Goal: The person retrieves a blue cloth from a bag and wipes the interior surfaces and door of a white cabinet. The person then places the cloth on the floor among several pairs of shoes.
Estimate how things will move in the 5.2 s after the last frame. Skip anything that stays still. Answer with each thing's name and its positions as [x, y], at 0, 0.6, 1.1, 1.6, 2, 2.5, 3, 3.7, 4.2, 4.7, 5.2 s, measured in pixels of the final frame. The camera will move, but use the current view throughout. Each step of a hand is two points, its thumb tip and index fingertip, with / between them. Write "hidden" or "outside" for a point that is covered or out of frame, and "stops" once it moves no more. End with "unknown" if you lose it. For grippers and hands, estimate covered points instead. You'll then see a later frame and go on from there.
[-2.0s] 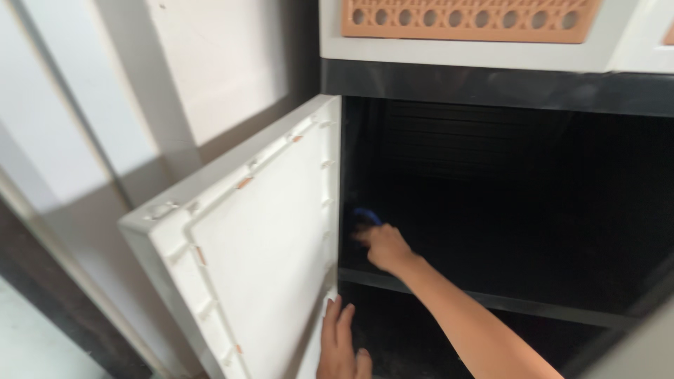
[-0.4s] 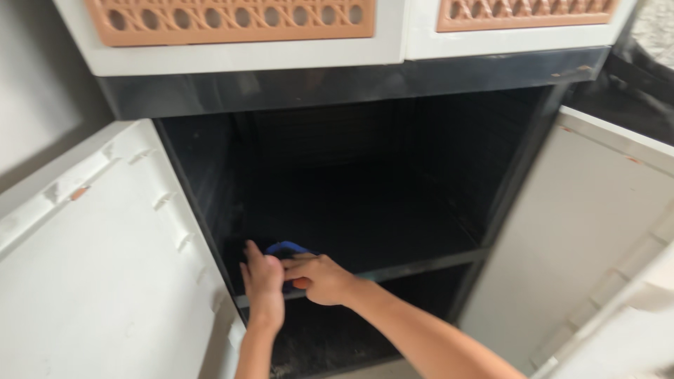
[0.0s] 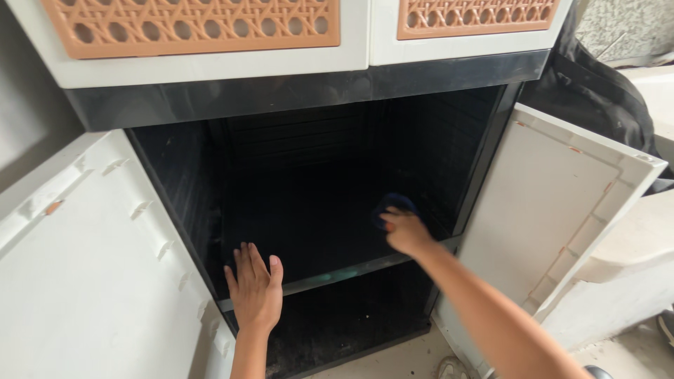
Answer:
blue cloth: [394, 210] [425, 225] [385, 172] [391, 171] [416, 263] [355, 195] [399, 189] [375, 230] [434, 223] [433, 205] [429, 214]
left hand: [275, 258]/[249, 245] [293, 253]/[258, 239] [322, 229]/[286, 218] [322, 229]/[287, 219] [320, 234]/[285, 222] [319, 234]/[286, 224] [320, 234]/[289, 223] [322, 233]/[303, 226] stops
right hand: [391, 235]/[376, 214] [428, 249]/[412, 228] [383, 194]/[373, 175] [381, 183]/[382, 173] [432, 280]/[415, 268] [359, 220]/[343, 201] [394, 207]/[391, 189] [381, 268]/[361, 247] [422, 240]/[423, 227] [421, 221]/[423, 214] [427, 239]/[414, 214]

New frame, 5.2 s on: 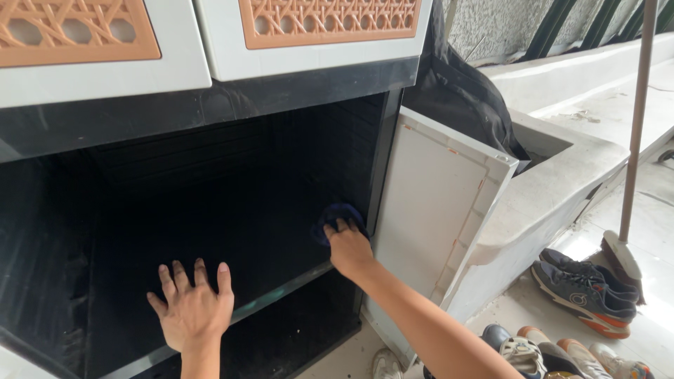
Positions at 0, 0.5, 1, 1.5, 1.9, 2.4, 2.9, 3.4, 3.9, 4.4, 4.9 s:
blue cloth: [337, 222] [303, 248] [302, 233] [314, 234] [324, 233] [296, 253] [271, 261] [310, 235] [297, 247] [250, 212] [267, 236]
left hand: [222, 265]/[196, 262] [228, 266]/[206, 257] [218, 303]/[184, 278] [227, 343]/[177, 286] [227, 344]/[178, 287] [226, 348]/[179, 288] [223, 348]/[174, 289] [222, 347]/[173, 290] [190, 320]/[138, 298] [172, 312]/[115, 305] [173, 316]/[116, 306]
right hand: [338, 248]/[322, 225] [308, 276]/[291, 249] [297, 262]/[287, 237] [304, 259]/[301, 232] [322, 258]/[312, 232] [296, 280]/[289, 253] [270, 289]/[261, 258] [297, 252]/[295, 229] [292, 273]/[286, 245] [240, 230]/[241, 215] [270, 259]/[259, 237]

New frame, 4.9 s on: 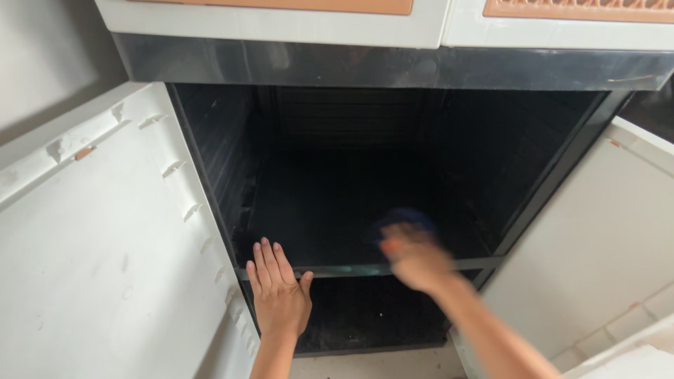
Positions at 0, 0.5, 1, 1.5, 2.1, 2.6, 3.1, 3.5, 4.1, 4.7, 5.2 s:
blue cloth: [403, 228] [361, 182] [273, 217] [418, 274] [449, 252] [420, 296] [458, 342] [491, 340] [469, 239] [509, 169] [512, 166]
left hand: [311, 271]/[275, 244] [314, 275]/[277, 249] [304, 282]/[268, 250] [277, 343]/[263, 295] [283, 339]/[281, 300] [321, 360]/[293, 315] [389, 373]/[365, 332] outside/[413, 354] [384, 289]/[380, 253] [360, 219]/[334, 198] [363, 216]/[335, 198]
right hand: [401, 253]/[395, 226] [344, 195]/[342, 182] [265, 238]/[255, 221] [428, 280]/[413, 263] [438, 261]/[428, 244] [423, 306]/[413, 292] [463, 357]/[452, 340] [494, 356]/[480, 339] [469, 255]/[456, 233] [498, 186]/[501, 172] [502, 180]/[505, 155]

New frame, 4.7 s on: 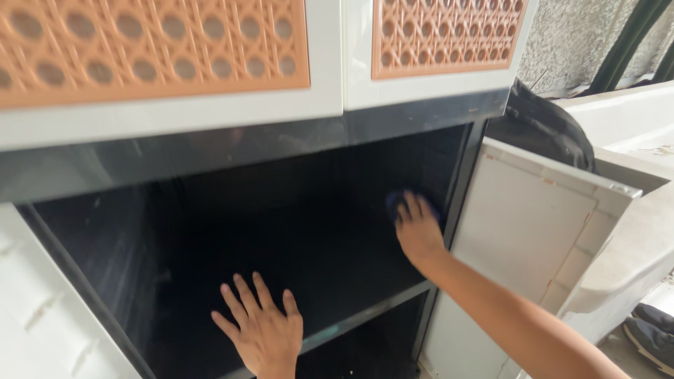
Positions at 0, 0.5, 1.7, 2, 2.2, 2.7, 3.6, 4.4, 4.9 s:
blue cloth: [408, 207] [409, 203] [423, 171] [410, 215] [415, 175] [394, 199] [397, 239] [388, 222] [415, 275]
left hand: [285, 294]/[252, 278] [288, 289]/[253, 278] [300, 291]/[269, 277] [293, 293]/[270, 288] [289, 295]/[268, 294] stops
right hand: [404, 224]/[402, 210] [405, 217]/[401, 194] [407, 202]/[412, 180] [401, 238]/[407, 226] [401, 199]/[403, 181] [392, 226]/[394, 219] [383, 253]/[389, 239] [381, 245]/[372, 223] [417, 306]/[405, 282]

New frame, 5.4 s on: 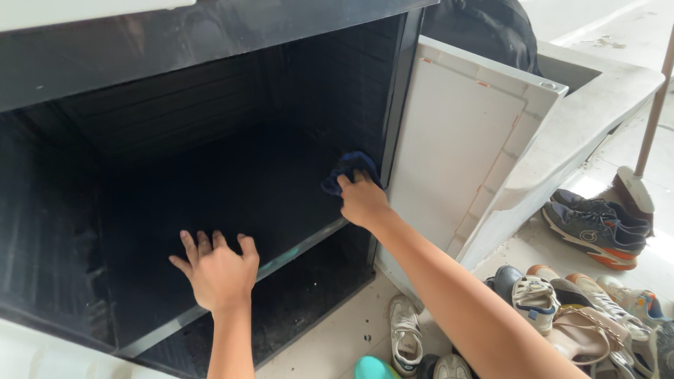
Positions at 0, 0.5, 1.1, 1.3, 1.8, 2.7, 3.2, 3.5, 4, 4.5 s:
blue cloth: [351, 173] [355, 169] [355, 172] [343, 185] [344, 211] [301, 226] [298, 224] [342, 191] [316, 206] [313, 171]
right hand: [345, 201]/[339, 177] [356, 198]/[349, 172] [345, 198]/[344, 178] [343, 208]/[340, 184] [358, 236]/[337, 216] [316, 257]/[288, 233] [294, 249]/[286, 224] [311, 205]/[322, 187] [296, 229]/[301, 207] [288, 186]/[299, 169]

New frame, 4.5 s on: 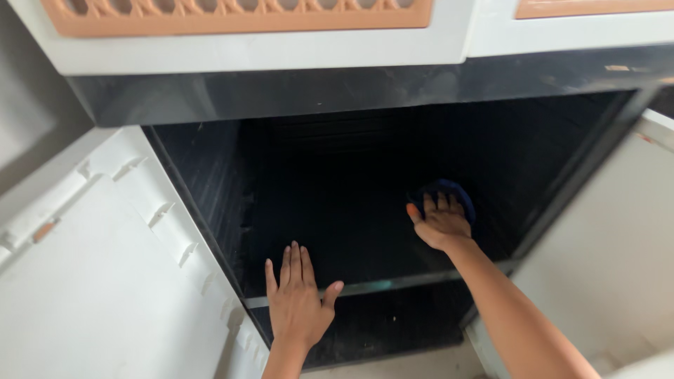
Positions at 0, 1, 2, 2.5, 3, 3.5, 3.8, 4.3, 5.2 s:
blue cloth: [443, 201] [280, 174] [379, 237] [404, 254] [310, 286] [470, 259] [337, 328] [437, 321] [388, 351]
left hand: [340, 279]/[301, 249] [314, 273]/[304, 261] [273, 324]/[251, 287] [284, 339]/[254, 300] [265, 363]/[253, 299] [278, 356]/[256, 296] [275, 354]/[257, 294] outside outside
right hand: [413, 208]/[428, 194] [269, 187]/[267, 175] [397, 243]/[383, 222] [415, 274]/[403, 250] [316, 315]/[298, 290] [461, 291]/[461, 251] [350, 353]/[332, 329] [432, 331]/[433, 314] [394, 367]/[386, 348]

